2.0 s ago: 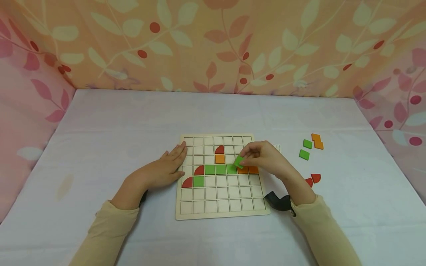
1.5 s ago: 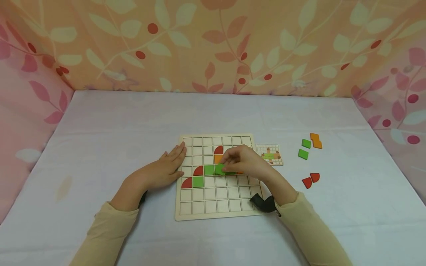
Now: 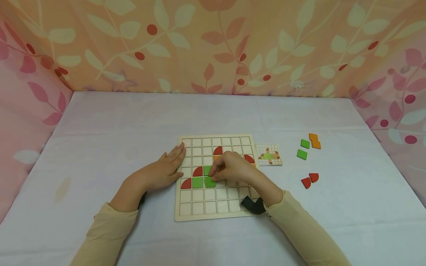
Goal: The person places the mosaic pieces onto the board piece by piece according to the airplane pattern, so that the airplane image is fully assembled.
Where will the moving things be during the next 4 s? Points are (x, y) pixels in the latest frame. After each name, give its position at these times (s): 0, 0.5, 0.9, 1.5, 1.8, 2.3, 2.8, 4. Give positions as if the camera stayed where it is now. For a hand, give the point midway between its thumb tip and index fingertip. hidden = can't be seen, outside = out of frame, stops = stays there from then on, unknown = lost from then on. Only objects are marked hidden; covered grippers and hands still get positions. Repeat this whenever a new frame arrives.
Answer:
right hand: (210, 181) (209, 180) (210, 179) (236, 167) (256, 161) (286, 152) (305, 152) (305, 156)

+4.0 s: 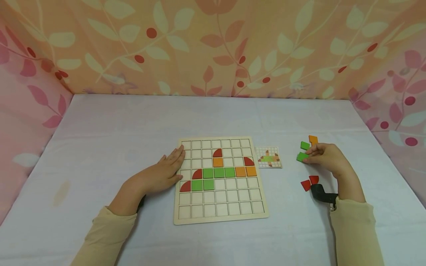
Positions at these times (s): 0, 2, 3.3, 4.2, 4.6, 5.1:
green square tile: (302, 157) (267, 161) (223, 182) (221, 184) stops
right hand: (305, 158) (270, 160) (225, 181) (223, 183) (232, 176) (266, 155)

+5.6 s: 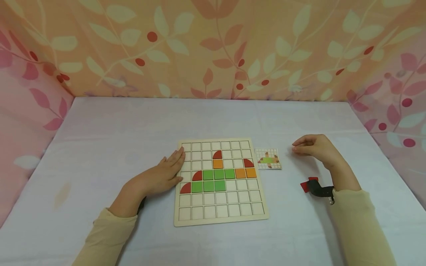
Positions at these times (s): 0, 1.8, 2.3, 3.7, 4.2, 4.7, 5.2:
green square tile: hidden (304, 148) (300, 149) (264, 161) (244, 175) (235, 181) (232, 185)
right hand: (293, 147) (305, 147) (302, 149) (266, 161) (245, 175) (237, 182) (234, 184)

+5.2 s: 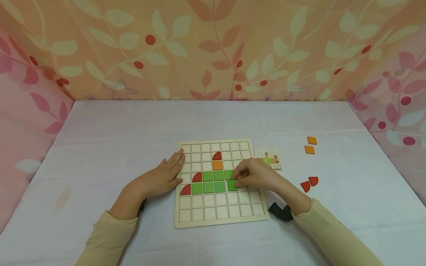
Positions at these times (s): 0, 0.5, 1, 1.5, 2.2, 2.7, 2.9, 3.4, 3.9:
right hand: (233, 185) (234, 185) (238, 181) (270, 159) (310, 149) (314, 149) stops

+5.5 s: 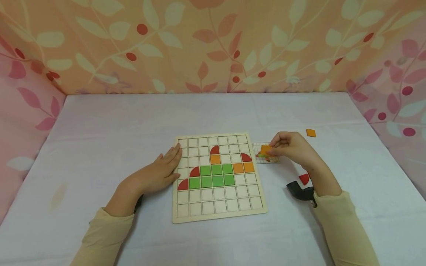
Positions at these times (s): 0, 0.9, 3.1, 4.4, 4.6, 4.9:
orange square tile: (266, 150) (251, 163) (240, 179) stops
red quarter-circle tile: (313, 174) (313, 174) hidden (312, 173) (307, 173) (304, 170)
right hand: (269, 150) (255, 164) (260, 162) (315, 172) (309, 172) (305, 170)

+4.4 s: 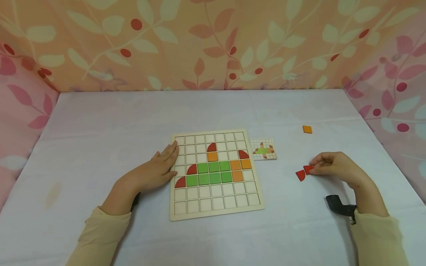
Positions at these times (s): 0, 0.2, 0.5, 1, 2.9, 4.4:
red quarter-circle tile: (308, 169) (304, 169) (301, 167) (299, 166) (282, 165) (247, 175)
right hand: (311, 169) (306, 168) (302, 166) (301, 167) (283, 165) (251, 174)

